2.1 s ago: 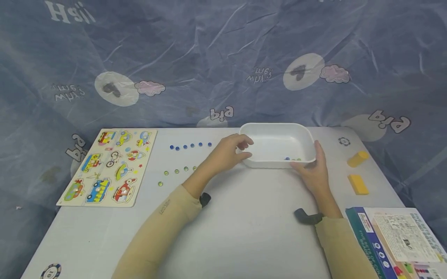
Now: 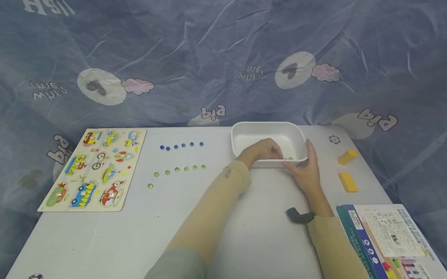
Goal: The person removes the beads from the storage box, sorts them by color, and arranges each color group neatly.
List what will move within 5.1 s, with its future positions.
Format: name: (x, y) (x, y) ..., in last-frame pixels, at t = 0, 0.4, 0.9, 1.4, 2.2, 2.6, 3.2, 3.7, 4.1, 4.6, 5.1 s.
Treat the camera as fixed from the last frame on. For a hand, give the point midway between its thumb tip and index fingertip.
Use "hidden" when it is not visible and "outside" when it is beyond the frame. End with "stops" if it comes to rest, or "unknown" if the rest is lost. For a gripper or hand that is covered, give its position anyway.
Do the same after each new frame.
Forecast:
blue glass bead: hidden hidden hidden (276, 139) (158, 148) (157, 153) stops
left hand: (285, 159) (282, 159) (287, 153) (280, 139) (164, 148) (163, 155) stops

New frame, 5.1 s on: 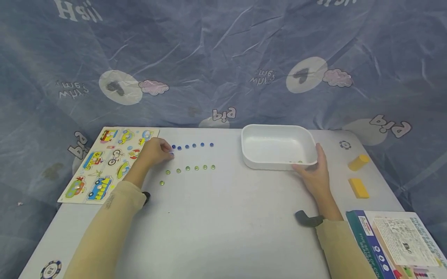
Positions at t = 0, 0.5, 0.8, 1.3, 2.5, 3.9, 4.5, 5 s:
yellow-green glass bead: hidden hidden hidden hidden hidden (220, 170) (169, 176) (170, 180)
left hand: (177, 152) (236, 141) (275, 148) (290, 159) (292, 163) (225, 171) (174, 179) (176, 183)

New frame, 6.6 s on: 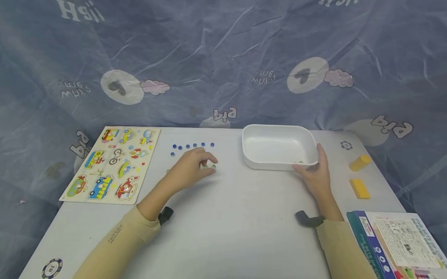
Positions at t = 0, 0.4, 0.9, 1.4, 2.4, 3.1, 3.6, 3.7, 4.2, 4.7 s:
blue glass bead: hidden hidden hidden hidden hidden (283, 147) (201, 145) (188, 148) (179, 152) (180, 153)
left hand: (221, 168) (269, 152) (293, 156) (293, 158) (296, 162) (289, 150) (209, 148) (197, 149) (186, 154) (186, 155)

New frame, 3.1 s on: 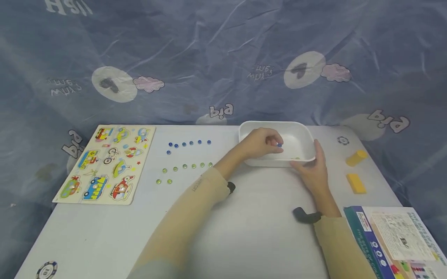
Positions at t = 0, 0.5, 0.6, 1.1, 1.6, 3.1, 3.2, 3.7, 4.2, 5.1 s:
blue glass bead: (280, 145) (197, 143) (184, 146) (175, 151) (176, 152) hidden (176, 153) stops
left hand: (286, 147) (206, 146) (193, 148) (182, 152) (182, 154) (222, 142) (237, 141) (285, 149) (295, 159) (297, 152)

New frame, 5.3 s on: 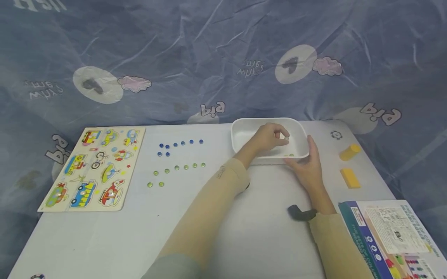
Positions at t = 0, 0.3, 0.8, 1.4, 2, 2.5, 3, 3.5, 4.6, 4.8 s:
yellow-green glass bead: (287, 139) (283, 140) (231, 182) (170, 178) (173, 180) (173, 180) (173, 180) hidden (173, 181) (173, 181)
left hand: (294, 140) (289, 142) (238, 182) (176, 179) (179, 182) (180, 181) (180, 181) (182, 179) (281, 148) (288, 150)

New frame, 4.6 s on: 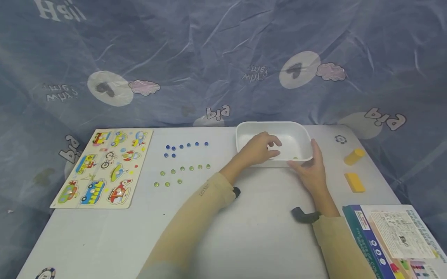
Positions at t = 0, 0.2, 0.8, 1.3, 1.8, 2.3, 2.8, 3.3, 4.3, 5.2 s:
blue glass bead: hidden hidden hidden hidden (289, 152) (284, 138) (206, 136) (181, 150) (182, 153) (182, 153)
left hand: (284, 150) (292, 153) (292, 156) (294, 162) (296, 155) (290, 140) (211, 138) (188, 151) (188, 154) (189, 155)

